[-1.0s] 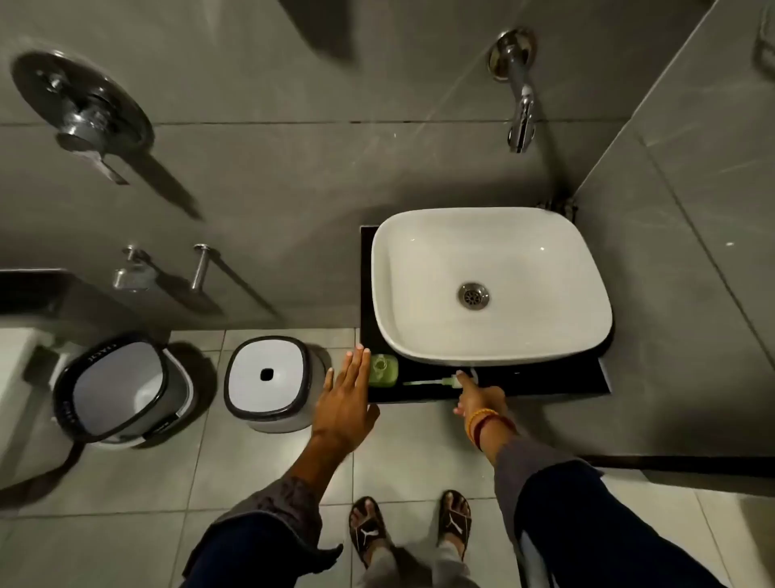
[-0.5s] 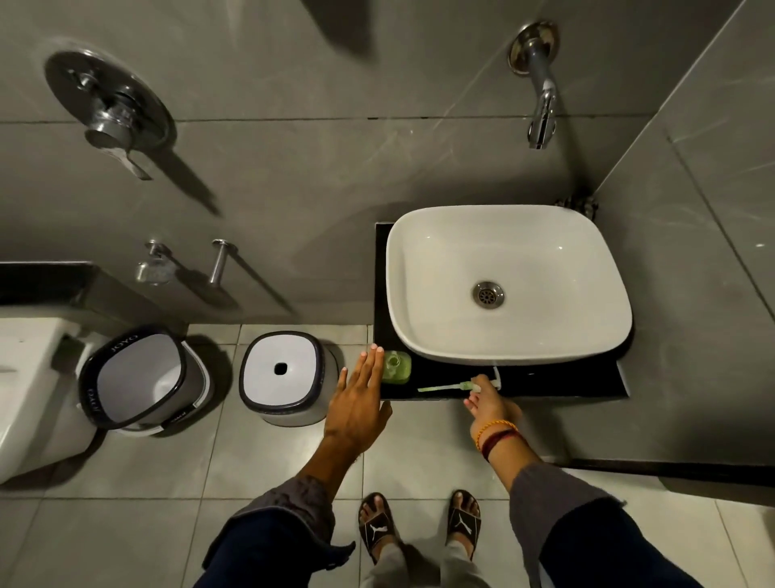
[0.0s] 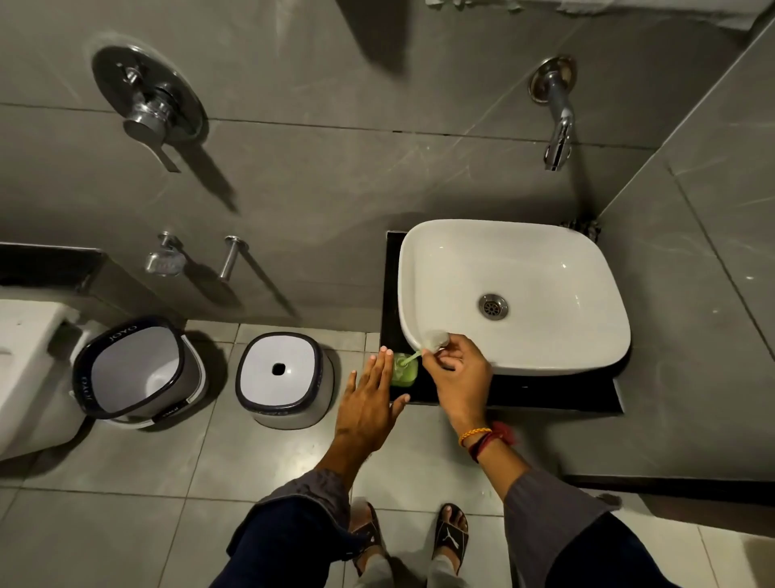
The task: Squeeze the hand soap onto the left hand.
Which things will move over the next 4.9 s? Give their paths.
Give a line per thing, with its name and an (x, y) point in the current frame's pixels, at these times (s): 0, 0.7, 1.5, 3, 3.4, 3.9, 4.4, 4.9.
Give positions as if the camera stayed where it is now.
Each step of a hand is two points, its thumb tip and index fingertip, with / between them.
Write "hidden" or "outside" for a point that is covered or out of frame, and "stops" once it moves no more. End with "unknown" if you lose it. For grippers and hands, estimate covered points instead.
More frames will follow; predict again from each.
white soap pump with tube: (431, 344) (403, 357) (404, 358) (399, 362) (399, 356) stops
right hand: (423, 352)/(437, 340) (385, 368)/(411, 358) (385, 358)/(409, 359) (393, 364)/(400, 353) (388, 353)/(409, 358) (390, 352)/(409, 362) (393, 358)/(412, 354) (395, 363)/(411, 355)

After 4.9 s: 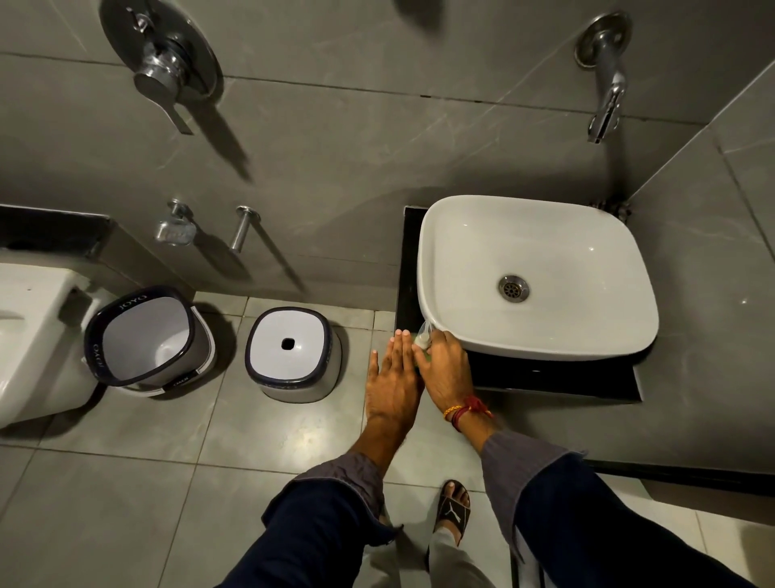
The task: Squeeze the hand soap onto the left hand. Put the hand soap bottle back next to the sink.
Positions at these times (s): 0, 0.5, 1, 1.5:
green hand soap bottle: hidden (423, 357) (423, 354) (415, 340)
left hand: (419, 384)/(406, 334) (417, 381)/(404, 333) (407, 369)/(403, 325) (398, 350)/(399, 310)
right hand: (415, 342)/(431, 334) (433, 371)/(435, 354) (426, 377)/(427, 346) (417, 368)/(420, 331)

